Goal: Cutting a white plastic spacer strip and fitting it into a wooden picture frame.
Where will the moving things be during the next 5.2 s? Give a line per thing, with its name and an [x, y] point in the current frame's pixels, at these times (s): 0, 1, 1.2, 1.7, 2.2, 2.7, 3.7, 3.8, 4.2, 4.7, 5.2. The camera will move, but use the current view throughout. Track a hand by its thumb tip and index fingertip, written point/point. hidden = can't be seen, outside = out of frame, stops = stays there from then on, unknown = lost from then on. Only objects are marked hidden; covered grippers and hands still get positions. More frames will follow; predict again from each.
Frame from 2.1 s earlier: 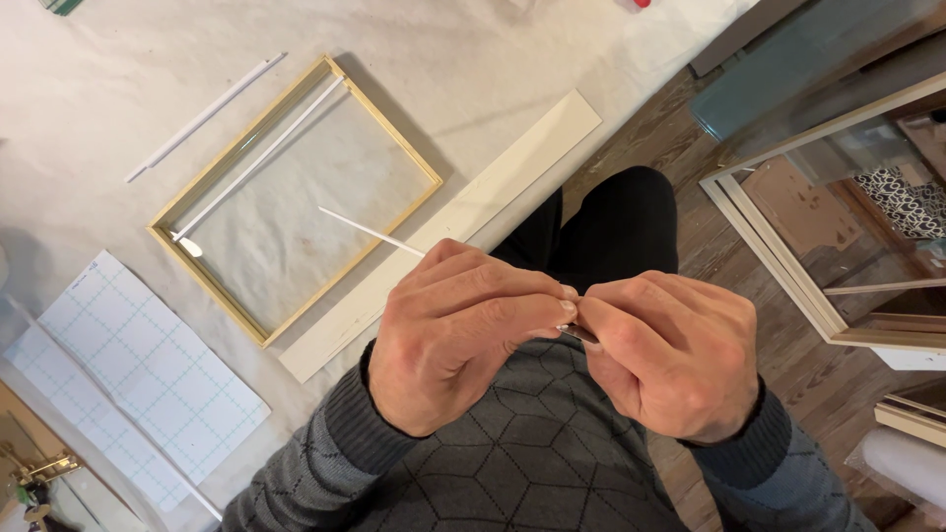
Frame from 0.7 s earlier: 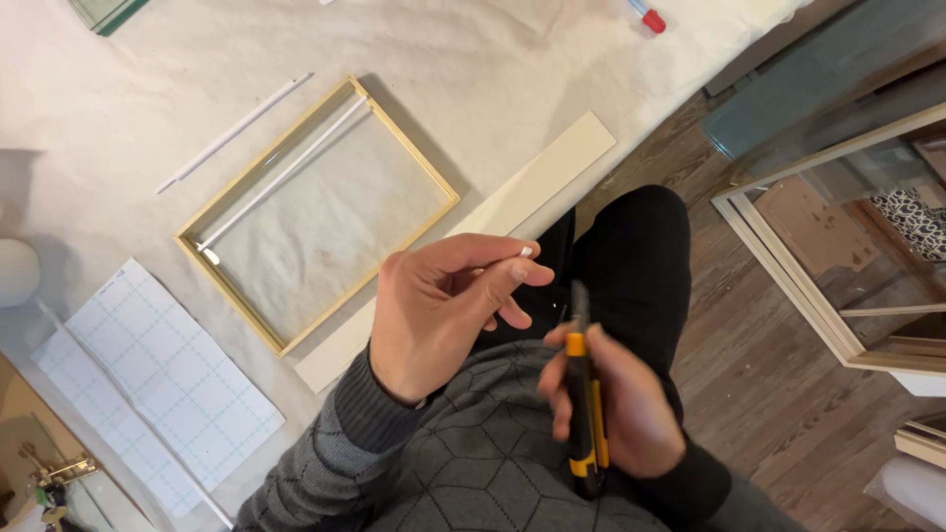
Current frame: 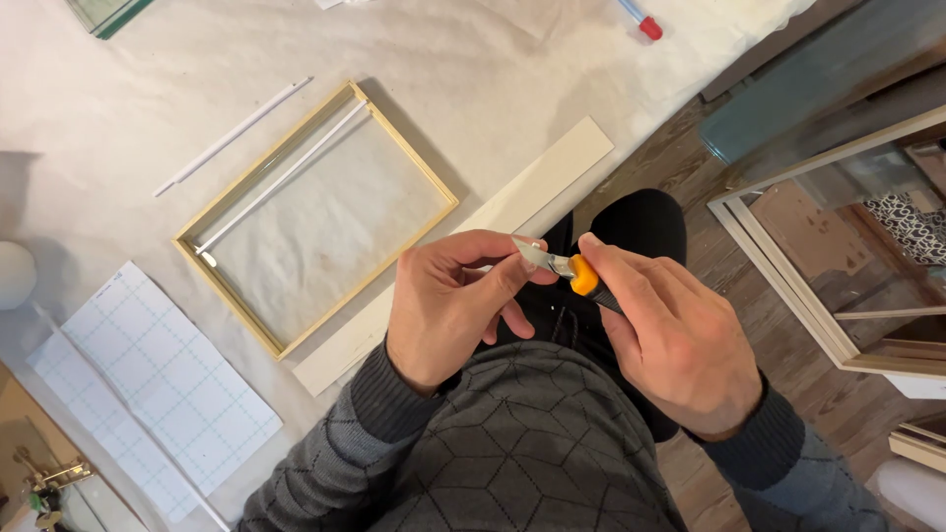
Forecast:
orange and black utility knife: [594, 282] [594, 287] [594, 288] [590, 294] [587, 297] [585, 288] [631, 279] [647, 277] [593, 296] stops
white plastic spacer strip: [482, 267] [484, 271] [483, 271] [530, 258] [529, 263] [526, 258] [488, 267] [482, 265] [489, 269] [489, 271] [499, 276]
left hand: [522, 259]/[538, 257] [519, 261]/[536, 259] [519, 264]/[536, 259] [515, 271]/[531, 266] [511, 277]/[530, 269] [516, 276]/[524, 260] [519, 272]/[518, 264] [517, 269]/[518, 262] [521, 274]/[525, 260] [522, 276]/[525, 262] [523, 283]/[528, 266]
right hand: [609, 308]/[594, 235] [613, 318]/[590, 239] [613, 320]/[590, 240] [610, 324]/[587, 242] [601, 325]/[582, 248] [605, 310]/[583, 236] [609, 296]/[618, 238] [616, 285]/[639, 233] [595, 313]/[588, 251] stops

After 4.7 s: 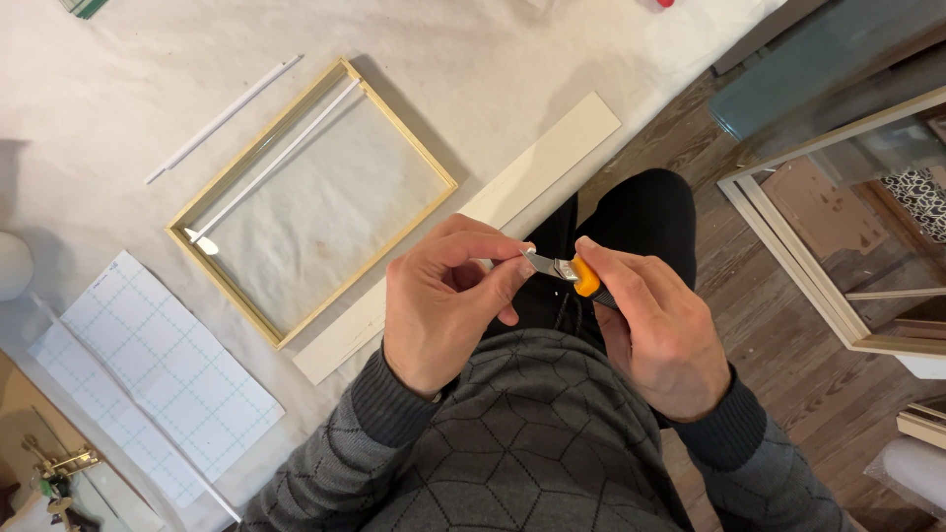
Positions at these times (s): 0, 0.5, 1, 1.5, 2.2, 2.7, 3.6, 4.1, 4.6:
orange and black utility knife: [596, 285] [595, 287] [591, 287] [657, 249] [615, 118] stops
white plastic spacer strip: [486, 263] [497, 268] [474, 293] [529, 253] [243, 256] [217, 291] [367, 279] [368, 281] [376, 275]
left hand: [521, 268]/[525, 253] [522, 275]/[528, 258] [523, 273]/[523, 258] [525, 261]/[523, 254] [106, 207]/[120, 208] [19, 258]/[31, 252] [299, 357]/[270, 342] [302, 352]/[285, 350] [302, 351]/[287, 346]
right hand: [602, 302]/[590, 238] [602, 305]/[589, 238] [601, 299]/[587, 239] [630, 257]/[647, 208] [438, 238]/[424, 174] [386, 339]/[373, 325] [439, 213]/[433, 207] [442, 217]/[424, 212] [452, 213]/[430, 194]

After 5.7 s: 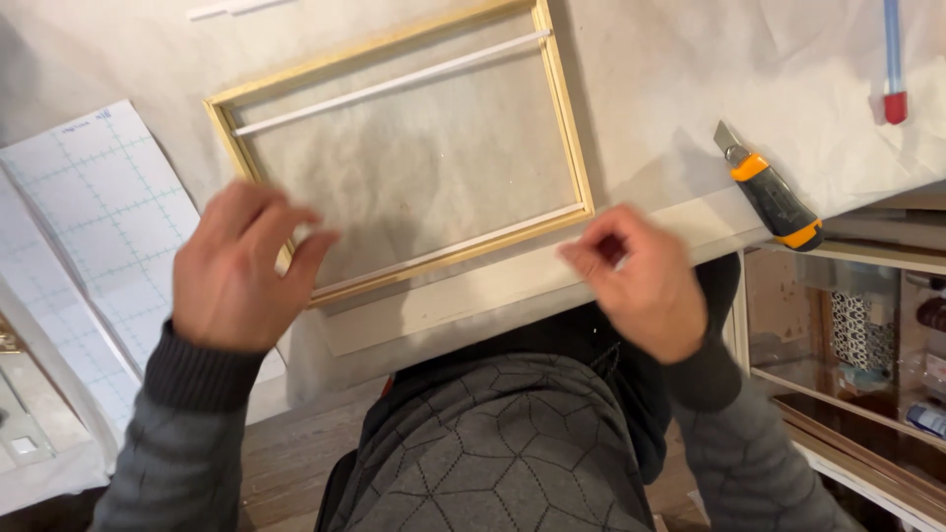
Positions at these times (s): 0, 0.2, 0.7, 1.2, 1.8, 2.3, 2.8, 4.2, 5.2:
orange and black utility knife: [770, 194] [770, 194] [770, 194] [770, 194] [770, 194] [770, 194] [770, 194] [770, 194] [730, 207]
wooden picture frame with glass: [411, 145] [411, 145] [411, 145] [411, 145] [411, 145] [413, 148] [421, 131] [427, 167] [409, 157]
white plastic spacer strip: [448, 250] [448, 250] [456, 257] [455, 260] [457, 256] [448, 250] [498, 208] [358, 83] [387, 131]
white plastic spacer strip: [393, 83] [393, 83] [393, 83] [393, 83] [393, 83] [393, 83] [384, 72] [430, 247] [434, 231]
left hand: [335, 236]/[309, 232] [398, 157]/[381, 149] [366, 302]/[344, 277] [349, 309]/[325, 303] [354, 305]/[327, 304] [373, 97]/[343, 52] [352, 68]/[339, 71] [344, 313]/[354, 298] [293, 280]/[293, 271]
right hand: [563, 247]/[589, 240] [516, 295]/[526, 288] [569, 242]/[571, 204] [576, 230]/[575, 218] [573, 234]/[586, 216] [510, 276]/[490, 267] [501, 257]/[493, 221] [525, 87]/[508, 72] [697, 202]/[703, 178]

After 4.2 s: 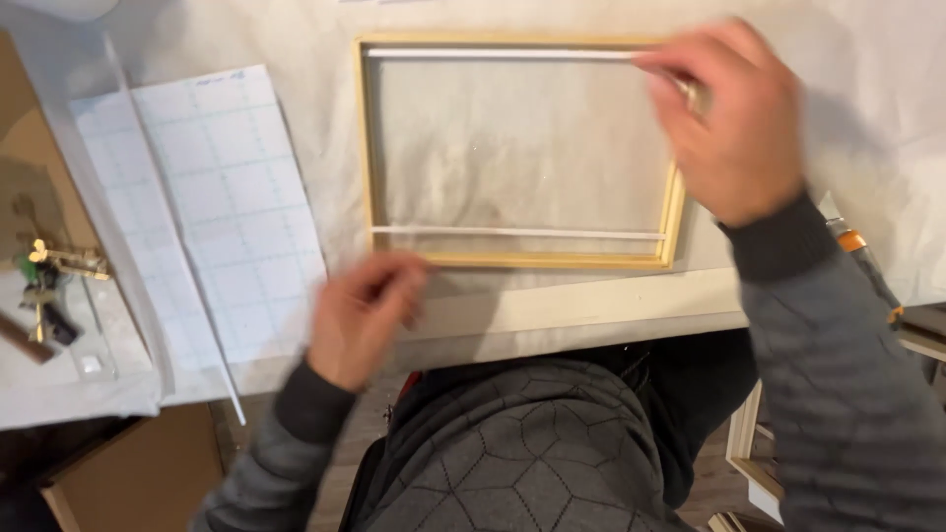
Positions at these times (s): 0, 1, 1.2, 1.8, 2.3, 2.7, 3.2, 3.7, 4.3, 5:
orange and black utility knife: [862, 259] [833, 248] [844, 243] [832, 227] [865, 288] [807, 351] [730, 360] [707, 353] [699, 351] [691, 346]
white plastic spacer strip: [517, 53] [614, 98] stops
white plastic spacer strip: [517, 232] [533, 230] [535, 233] [537, 243] [555, 299] [558, 311] [657, 339] [699, 359] [712, 350] [717, 353]
left hand: [414, 284]/[425, 271] [370, 243]/[371, 234] [371, 244]/[372, 237] [371, 253]/[370, 246] [392, 298]/[390, 292] [402, 312]/[399, 308] [537, 320]/[560, 307] [645, 313]/[685, 290] stops
right hand: [657, 85]/[644, 66] [794, 230]/[808, 206] [812, 238]/[831, 224] [800, 237]/[837, 212] [837, 281]/[890, 251] [813, 337]/[818, 304] [706, 364]/[735, 325] [679, 368]/[710, 326] [672, 372]/[701, 323] [665, 369]/[691, 331]

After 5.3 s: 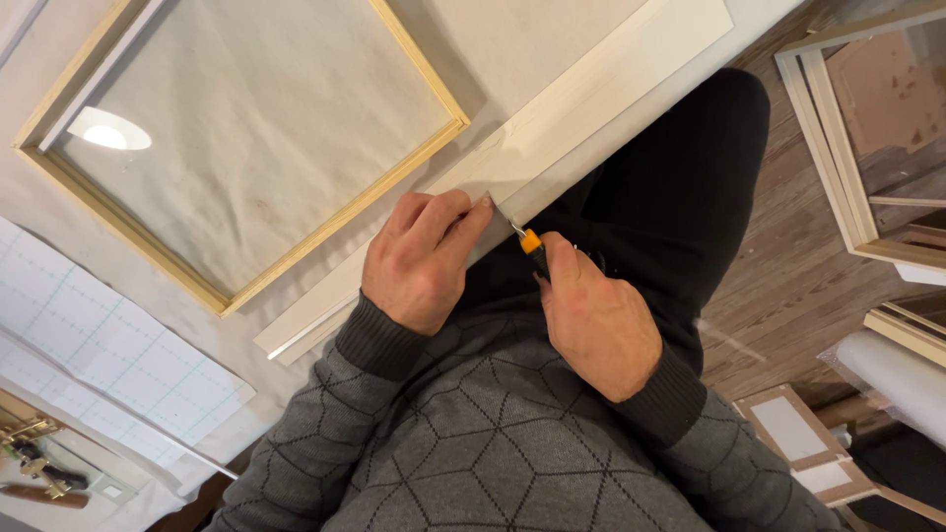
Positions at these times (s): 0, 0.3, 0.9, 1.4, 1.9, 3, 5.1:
orange and black utility knife: [537, 253] [591, 280] [571, 227] [600, 245] [567, 354] [484, 389] [795, 430]
white plastic spacer strip: [353, 301] [351, 306] [351, 310] [510, 300] [446, 345] [252, 437] hidden
left hand: [461, 237]/[487, 200] [459, 236]/[483, 197] [495, 265]/[491, 260] [496, 311]/[508, 285] [462, 360]/[470, 340] [443, 380]/[443, 369] unknown
right hand: [542, 282]/[552, 237] [573, 297]/[588, 252] [518, 260]/[539, 227] [548, 273]/[564, 241] [571, 355]/[556, 323] [483, 400]/[519, 408] [838, 373]/[823, 387]

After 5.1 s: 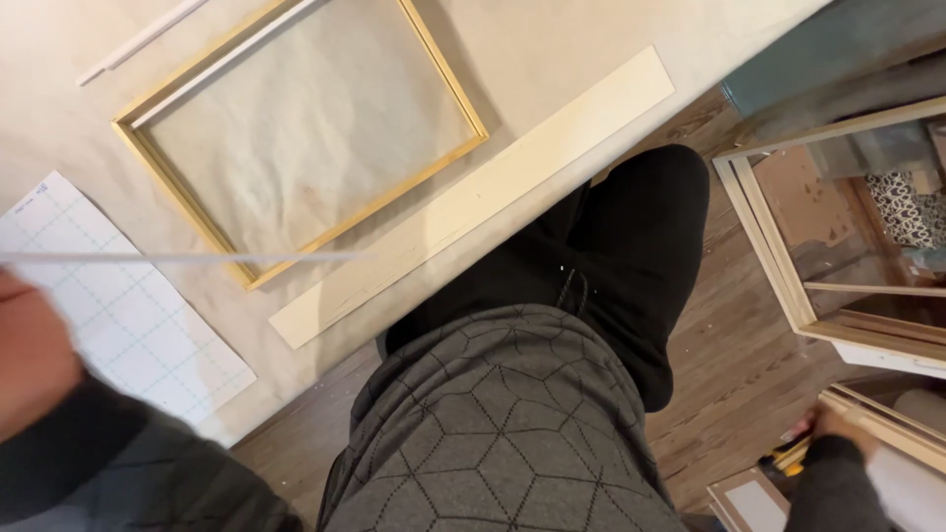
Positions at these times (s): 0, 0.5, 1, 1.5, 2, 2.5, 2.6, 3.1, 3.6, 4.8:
orange and black utility knife: [786, 457] [739, 395] [626, 302] [579, 345] [583, 361] [586, 369] [587, 370] [592, 372] [593, 373] [620, 299]
white plastic spacer strip: hidden [424, 300] [451, 309] [375, 277] [399, 271] [402, 270] [404, 268] [406, 268] [406, 269] [463, 254]
right hand: [817, 396]/[806, 411] [728, 308]/[740, 320] [611, 300]/[584, 292] [578, 339]/[567, 320] [576, 353]/[568, 328] [579, 358]/[569, 334] [577, 358]/[570, 335] [571, 362]/[579, 348] [570, 366]/[580, 350] [629, 326]/[628, 248]

